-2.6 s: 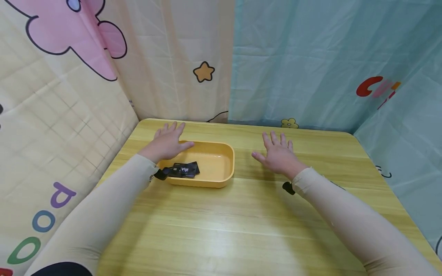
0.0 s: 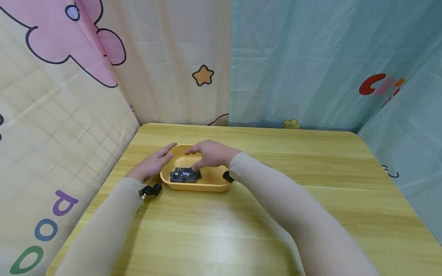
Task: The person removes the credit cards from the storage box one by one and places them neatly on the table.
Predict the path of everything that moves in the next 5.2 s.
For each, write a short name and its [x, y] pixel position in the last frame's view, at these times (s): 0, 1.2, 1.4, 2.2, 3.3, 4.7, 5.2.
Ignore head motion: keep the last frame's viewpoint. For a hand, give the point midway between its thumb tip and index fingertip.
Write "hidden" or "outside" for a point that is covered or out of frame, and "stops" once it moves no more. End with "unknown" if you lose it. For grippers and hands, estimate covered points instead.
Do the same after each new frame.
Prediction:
black VIP card: [185, 174] [186, 174] [186, 174] [184, 174] [188, 165] [247, 142] [253, 149]
right hand: [186, 162] [189, 177] [190, 177] [190, 175] [195, 164] [254, 144] [260, 150]

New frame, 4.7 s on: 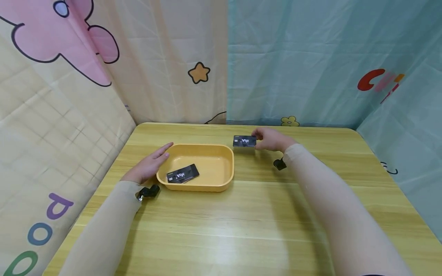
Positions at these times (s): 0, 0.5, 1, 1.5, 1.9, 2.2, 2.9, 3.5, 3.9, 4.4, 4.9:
black VIP card: [244, 141] [251, 147] [252, 150] stops
right hand: [252, 142] [258, 148] [258, 151] [258, 152] [257, 153] [257, 153] [257, 155] [256, 155] [256, 155] [256, 151] [239, 136]

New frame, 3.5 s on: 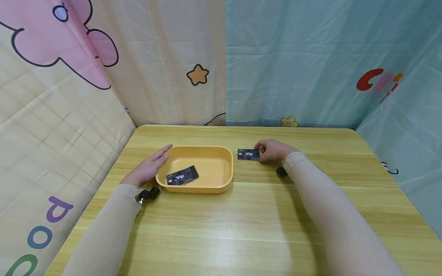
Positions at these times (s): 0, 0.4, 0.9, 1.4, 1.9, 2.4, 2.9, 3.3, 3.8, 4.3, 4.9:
right hand: [256, 156] [256, 156] [256, 152] [238, 138] [217, 138] [201, 144] [189, 151] [185, 156] [184, 163] [187, 170] [189, 176]

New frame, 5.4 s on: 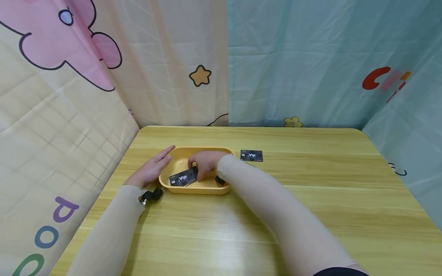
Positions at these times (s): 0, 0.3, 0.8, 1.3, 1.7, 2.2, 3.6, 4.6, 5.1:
plain black chip card: [193, 173] [193, 172] [192, 170] [191, 168] [191, 167] [191, 167] [199, 154] [260, 141] [276, 149]
right hand: [191, 177] [192, 175] [191, 172] [191, 170] [191, 168] [193, 168] [205, 151] [266, 140] [282, 149]

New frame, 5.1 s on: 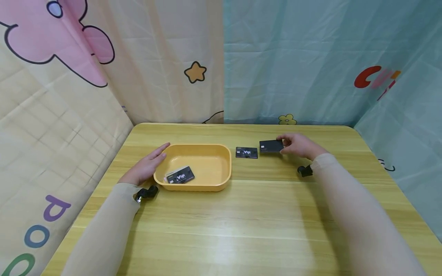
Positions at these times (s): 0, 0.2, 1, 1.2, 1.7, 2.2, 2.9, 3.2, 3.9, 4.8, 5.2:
right hand: [277, 146] [279, 148] [278, 154] [278, 154] [277, 155] [277, 155] [277, 156] [278, 155] [278, 155] [270, 139] [245, 133]

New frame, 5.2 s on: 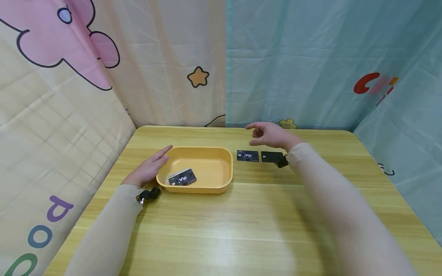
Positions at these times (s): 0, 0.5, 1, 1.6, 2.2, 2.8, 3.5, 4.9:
right hand: [246, 136] [220, 140] [197, 149] [187, 156] [187, 167] [186, 175] stops

